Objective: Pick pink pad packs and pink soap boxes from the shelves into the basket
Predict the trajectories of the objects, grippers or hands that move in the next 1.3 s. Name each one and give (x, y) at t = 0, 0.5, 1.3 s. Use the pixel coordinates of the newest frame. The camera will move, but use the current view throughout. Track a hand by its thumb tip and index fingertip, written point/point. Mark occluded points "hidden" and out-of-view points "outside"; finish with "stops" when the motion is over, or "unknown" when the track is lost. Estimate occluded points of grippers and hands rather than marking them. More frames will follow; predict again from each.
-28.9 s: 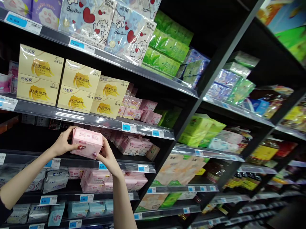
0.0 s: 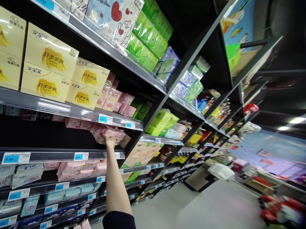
pink and white pad pack: (114, 134) (78, 174) (71, 181)
right hand: (106, 131)/(115, 134) (69, 178)/(91, 165) (82, 182)/(82, 169)

